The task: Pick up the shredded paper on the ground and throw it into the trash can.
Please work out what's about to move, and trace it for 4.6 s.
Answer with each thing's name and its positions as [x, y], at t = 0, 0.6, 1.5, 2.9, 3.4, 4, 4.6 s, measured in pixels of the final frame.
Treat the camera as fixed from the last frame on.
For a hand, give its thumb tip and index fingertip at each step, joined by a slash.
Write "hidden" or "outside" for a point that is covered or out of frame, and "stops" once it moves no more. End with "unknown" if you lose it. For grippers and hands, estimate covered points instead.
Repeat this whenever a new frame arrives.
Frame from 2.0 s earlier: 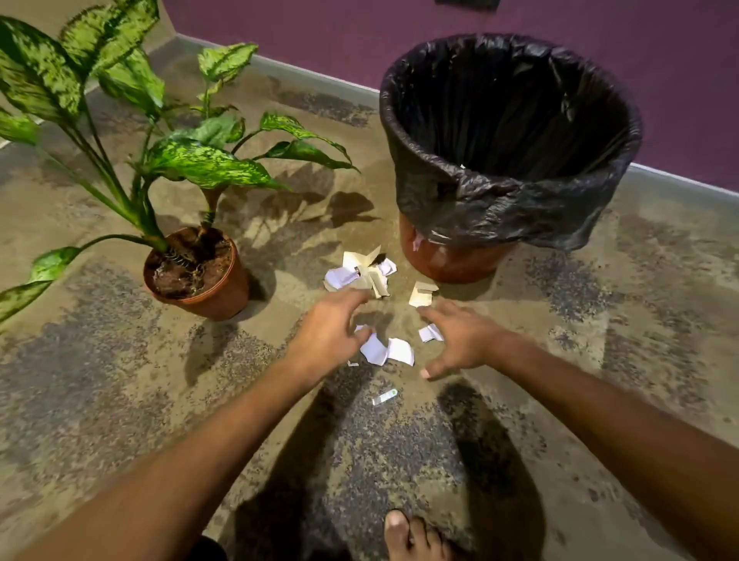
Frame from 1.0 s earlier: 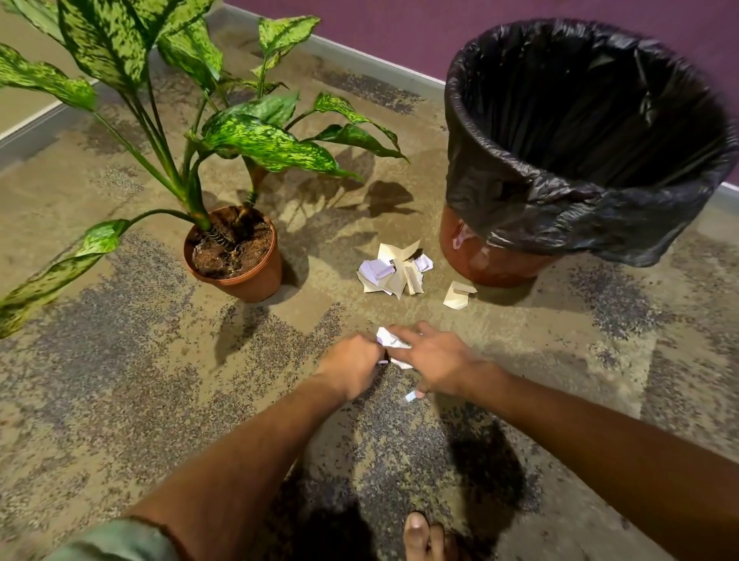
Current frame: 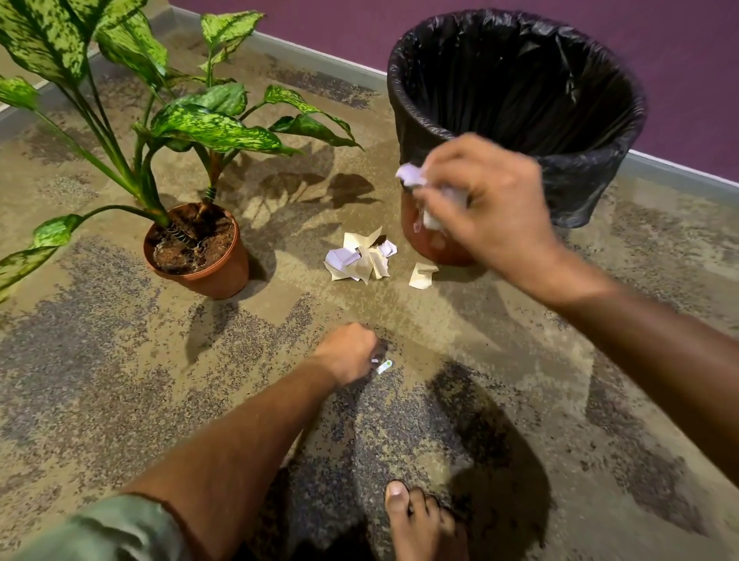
bunch of white paper scraps: [423, 189] [490, 115] hidden hidden hidden hidden hidden
bunch of beige paper scraps: [365, 254] [365, 254] hidden [362, 256] [322, 290] [360, 286] [407, 102]
white and cream paper scraps: [342, 260] [342, 260] [342, 260] [342, 260] [327, 310] [348, 327] [348, 327]
lilac and cream paper scraps: hidden hidden hidden hidden [321, 327] [330, 353] [330, 353]
left hand: [364, 357]/[369, 358] [371, 364]/[372, 354] [462, 171]/[453, 181] [316, 294]/[303, 250] [321, 335]/[297, 275] [323, 313]/[322, 316] [387, 146]/[383, 153]
right hand: [429, 174]/[434, 172] [496, 100]/[501, 66] [461, 291]/[457, 298] [361, 290]/[366, 220] [345, 309]/[316, 296] [370, 288]/[354, 272] [421, 94]/[413, 62]

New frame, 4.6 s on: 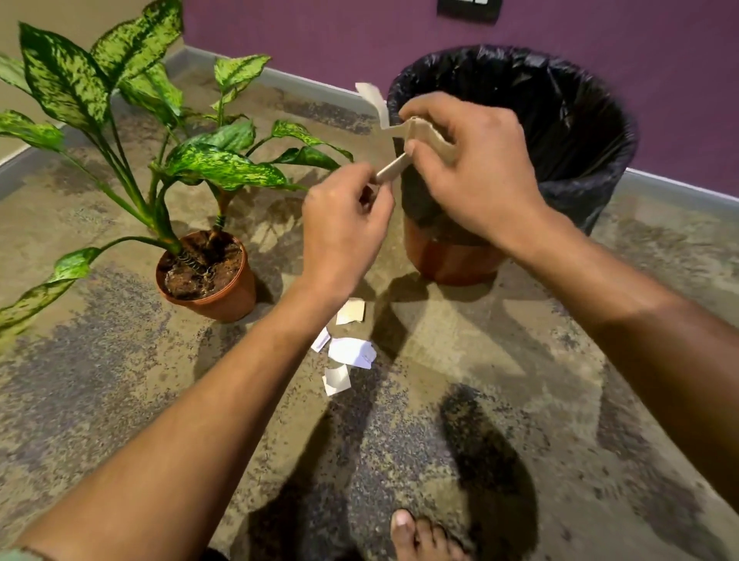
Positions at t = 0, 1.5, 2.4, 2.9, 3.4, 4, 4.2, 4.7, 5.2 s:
white and cream paper scraps: [352, 349] [352, 349] [341, 316] [343, 265] [459, 118] [524, 115] [514, 109] hidden hidden
lilac and cream paper scraps: [335, 376] [335, 376] [318, 374] [325, 343] [397, 161] [482, 142] hidden hidden hidden
left hand: [385, 178]/[382, 184] [345, 347]/[328, 301] [294, 380]/[321, 329] [316, 346]/[325, 326] [385, 189]/[397, 163] [457, 127]/[476, 75] [449, 143]/[461, 110] [372, 335]/[365, 298] [338, 381]/[313, 330]
right hand: [416, 131]/[408, 102] [356, 313]/[345, 306] [354, 321]/[350, 318] [348, 269]/[346, 263] [470, 127]/[470, 124] [522, 115]/[520, 116] [517, 115]/[510, 98] [399, 220]/[378, 203] [390, 349]/[374, 334]

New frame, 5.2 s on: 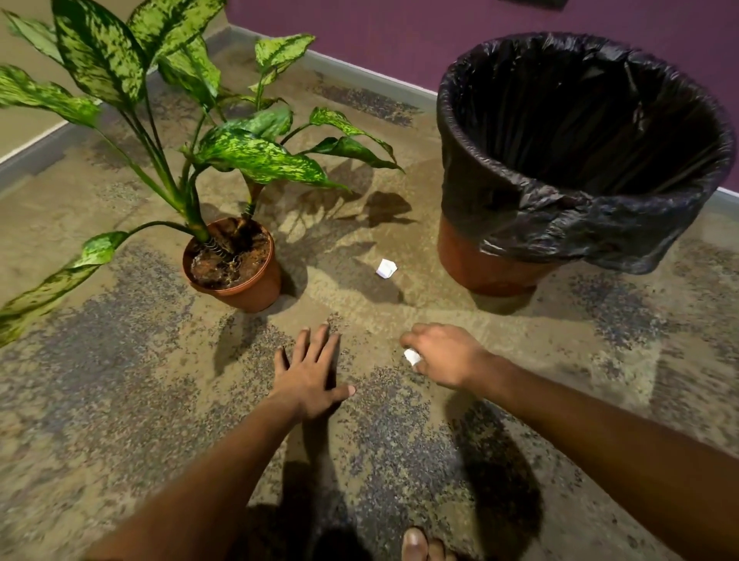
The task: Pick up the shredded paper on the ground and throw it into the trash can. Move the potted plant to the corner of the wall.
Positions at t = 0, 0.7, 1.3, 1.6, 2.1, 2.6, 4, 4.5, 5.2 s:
potted plant with variegated leaves: [217, 229] [217, 229] [217, 229] [217, 229] [217, 229] [217, 229] [219, 234] [197, 215] outside
small white paper scrap: [412, 357] hidden hidden hidden [542, 73] hidden hidden hidden hidden
small folded white paper scrap: [386, 268] [384, 268] [382, 290] [366, 249] [565, 53] hidden hidden hidden hidden
left hand: [357, 386]/[334, 329] [354, 389]/[334, 333] [352, 392]/[334, 333] [349, 403]/[334, 332] [316, 359]/[322, 335] [209, 320]/[218, 323] [241, 311]/[201, 259] [229, 290]/[184, 246] [93, 125]/[37, 57]
right hand: [415, 358]/[398, 340] [387, 292]/[384, 290] [379, 290]/[376, 295] [354, 245]/[351, 242] [545, 43]/[551, 33] [323, 221]/[317, 225] [241, 306]/[254, 246] [230, 289]/[238, 231] [84, 127]/[131, 28]

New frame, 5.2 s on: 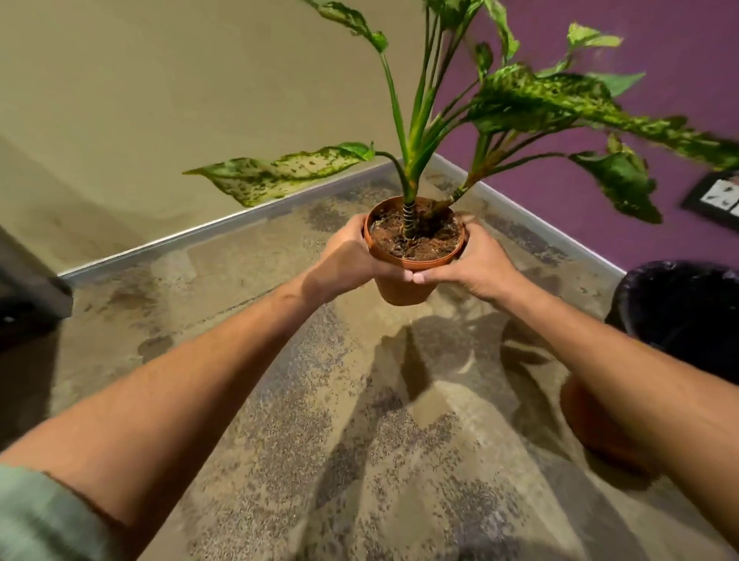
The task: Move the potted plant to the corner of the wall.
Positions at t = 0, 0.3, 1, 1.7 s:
potted plant with variegated leaves: [416, 204] outside hidden hidden
left hand: [417, 274]/[384, 216] [456, 75]/[407, 38] unknown
right hand: [412, 274]/[442, 217] [444, 75]/[484, 10] unknown

